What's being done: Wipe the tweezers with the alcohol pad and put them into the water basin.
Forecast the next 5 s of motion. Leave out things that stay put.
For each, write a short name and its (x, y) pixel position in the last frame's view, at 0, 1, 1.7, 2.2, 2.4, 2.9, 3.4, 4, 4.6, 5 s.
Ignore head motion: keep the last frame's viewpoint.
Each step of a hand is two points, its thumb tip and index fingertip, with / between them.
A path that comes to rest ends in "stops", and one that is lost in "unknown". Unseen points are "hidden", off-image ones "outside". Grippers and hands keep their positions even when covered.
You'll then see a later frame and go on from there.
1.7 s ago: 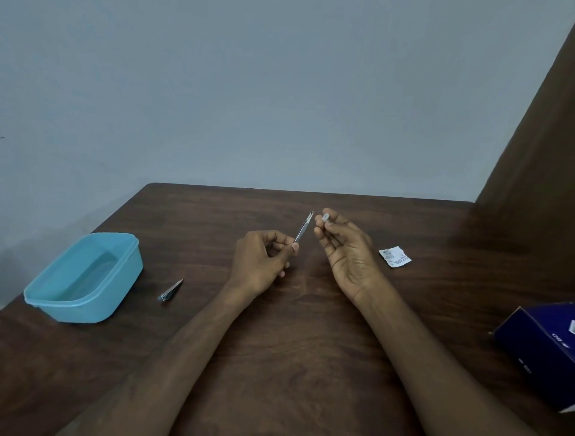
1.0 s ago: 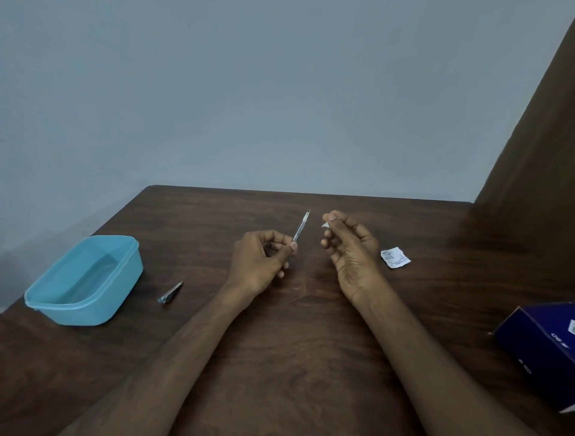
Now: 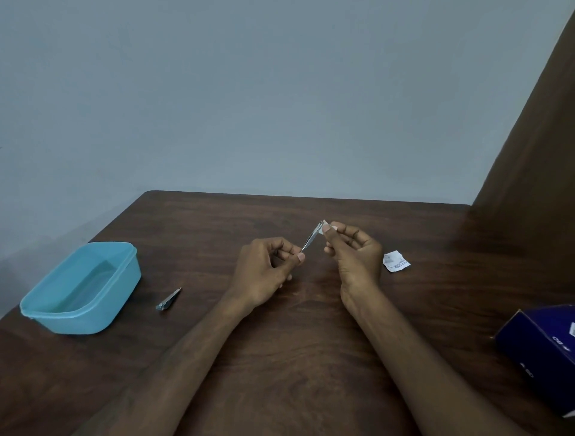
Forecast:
small white alcohol pad: (323, 227) (309, 229) (306, 233) (302, 237) (302, 238) (299, 242) (312, 231) (321, 229) (307, 239) (309, 233)
left hand: (300, 254)/(298, 256) (297, 249)/(296, 255) (300, 249)/(298, 256) (300, 248)/(298, 254) (300, 250)/(299, 255) (300, 250)/(299, 261) (304, 254)/(302, 264) (307, 261)/(304, 270) (302, 253)/(301, 261) (302, 251)/(300, 262)
right hand: (325, 227)/(331, 228) (309, 235)/(321, 228) (313, 233)/(314, 231) (309, 238)/(311, 237) (308, 238)/(311, 237) (304, 242)/(307, 243) (316, 233)/(317, 233) (323, 230)/(332, 232) (311, 240)/(315, 236) (314, 235)/(317, 235)

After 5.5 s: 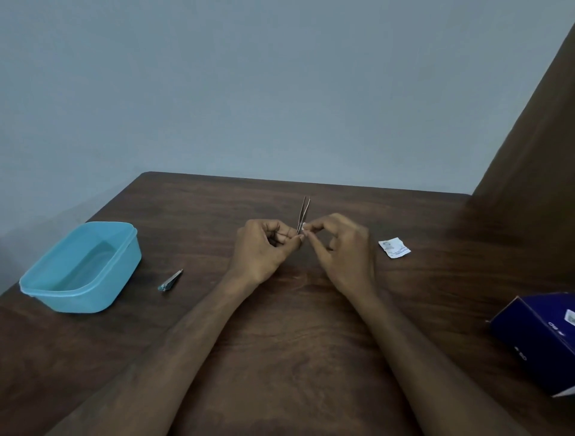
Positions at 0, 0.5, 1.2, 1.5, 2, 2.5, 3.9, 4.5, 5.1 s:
metal tweezers: (303, 216) (305, 223) (311, 230) (310, 222) (314, 220) (307, 229) (306, 215) (300, 203) (318, 209)
small white alcohol pad: (305, 227) (301, 229) (326, 213) (303, 229) (298, 229) (315, 217) (325, 216) (306, 216) (310, 210)
left hand: (302, 238)/(297, 243) (295, 244)/(286, 252) (299, 246)/(292, 253) (296, 242)/(286, 251) (297, 242)/(287, 250) (300, 238)/(289, 249) (289, 220)/(295, 237) (290, 216)/(297, 224) (304, 219)/(309, 234)
right hand: (310, 229)/(310, 229) (306, 235)/(299, 228) (326, 217)/(324, 211) (304, 235)/(298, 230) (309, 242)/(300, 234) (320, 223)/(326, 213) (329, 215)/(334, 205) (306, 225)/(313, 210) (308, 215)/(303, 221)

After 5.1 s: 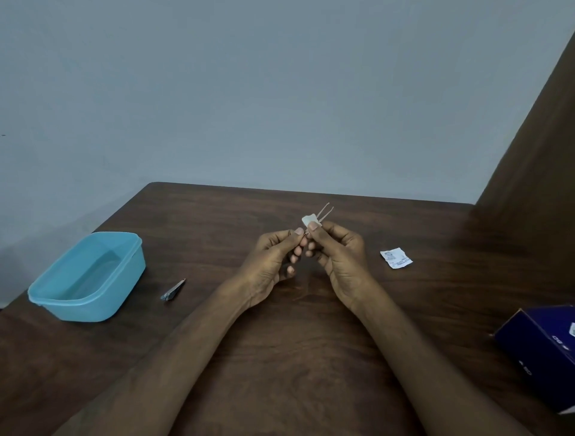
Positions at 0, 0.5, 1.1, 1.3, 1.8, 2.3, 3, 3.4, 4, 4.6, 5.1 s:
metal tweezers: (319, 219) (318, 226) (317, 227) (321, 226) (316, 222) (294, 235) stops
small white alcohol pad: (311, 220) (321, 218) (322, 218) (331, 216) (309, 227) (299, 240) (307, 231) (311, 228) (298, 242) stops
left hand: (305, 230)/(310, 245) (307, 230)/(306, 248) (308, 232)/(305, 250) (309, 233)/(306, 252) (306, 232)/(315, 250) (294, 222)/(295, 222) (287, 225)/(289, 228) (292, 228)/(293, 235) (293, 228)/(295, 236) (289, 222)/(288, 223) (295, 225)/(294, 225)
right hand: (309, 226)/(304, 232) (321, 223)/(318, 221) (319, 226)/(319, 225) (325, 223)/(326, 223) (308, 234)/(310, 239) (298, 241)/(296, 242) (311, 235)/(313, 237) (315, 227)/(320, 232) (305, 251)/(308, 251) (296, 247)/(298, 240) (297, 245)/(299, 240)

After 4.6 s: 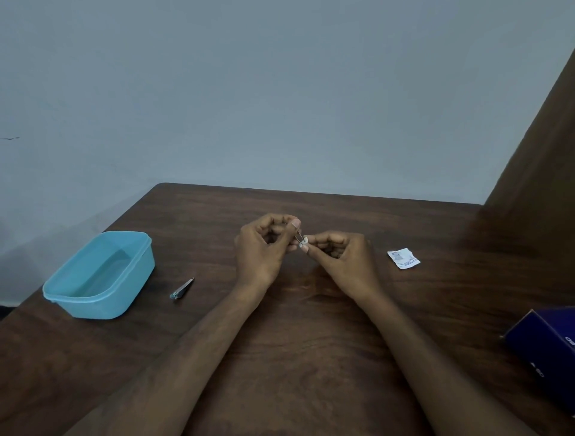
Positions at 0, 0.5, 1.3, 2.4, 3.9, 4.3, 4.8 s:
metal tweezers: (299, 235) (303, 236) (320, 222) (322, 223) (323, 224) (326, 230) (325, 229)
small white alcohol pad: (304, 242) (305, 244) (326, 217) (330, 219) (332, 217) (337, 217) (329, 222)
left hand: (296, 222)/(295, 223) (302, 225)/(301, 225) (314, 235)/(323, 246) (313, 234)/(317, 245) (316, 237)/(318, 245) (319, 245)/(320, 255) (318, 243)/(320, 251)
right hand: (303, 246)/(305, 240) (304, 245)/(306, 240) (324, 221)/(319, 221) (329, 223)/(332, 220) (333, 223)/(331, 220) (335, 218)/(335, 220) (329, 222)/(328, 225)

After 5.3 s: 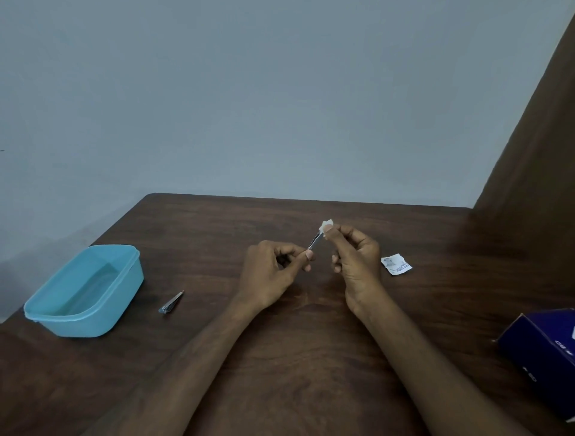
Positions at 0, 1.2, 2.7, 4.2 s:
metal tweezers: (317, 238) (315, 243) (289, 244) (282, 234)
small white alcohol pad: (326, 227) (319, 237) (294, 249) (299, 249)
left hand: (311, 251)/(311, 261) (309, 258)/(304, 261) (286, 230)/(286, 241) (278, 221)/(277, 237)
right hand: (325, 226)/(324, 230) (321, 237)/(320, 242) (296, 249)/(299, 254) (295, 248)/(297, 245)

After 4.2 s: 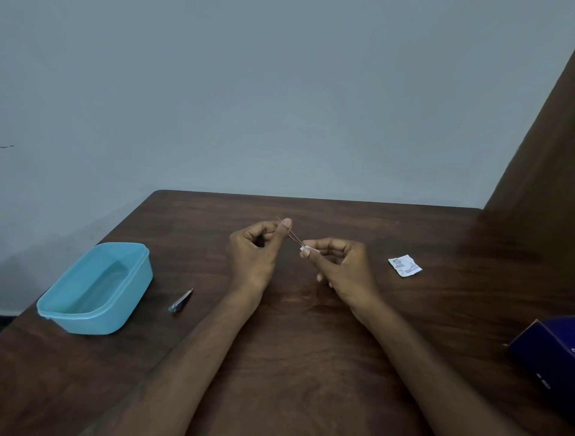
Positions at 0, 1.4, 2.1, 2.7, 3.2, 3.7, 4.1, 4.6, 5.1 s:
metal tweezers: (292, 234) (292, 243) (301, 230) (306, 231) (317, 239) (313, 237) (319, 242) (315, 238) (312, 237)
small white alcohol pad: (308, 249) (297, 254) (322, 246) (324, 237) (319, 232) (316, 238) (326, 234) (320, 234) (335, 223)
left hand: (288, 221)/(286, 237) (292, 220)/(289, 246) (302, 232)/(298, 230) (309, 232)/(310, 243) (313, 241)/(315, 249) (311, 239)/(312, 251) (315, 245)/(316, 251) (312, 242)/(314, 248) (310, 242)/(311, 248)
right hand: (305, 248)/(307, 245) (303, 254)/(300, 245) (315, 242)/(317, 239) (331, 235)/(327, 227) (327, 233)/(325, 230) (320, 237)/(325, 236) (329, 233)/(337, 230) (324, 235)/(325, 234) (339, 229)/(343, 223)

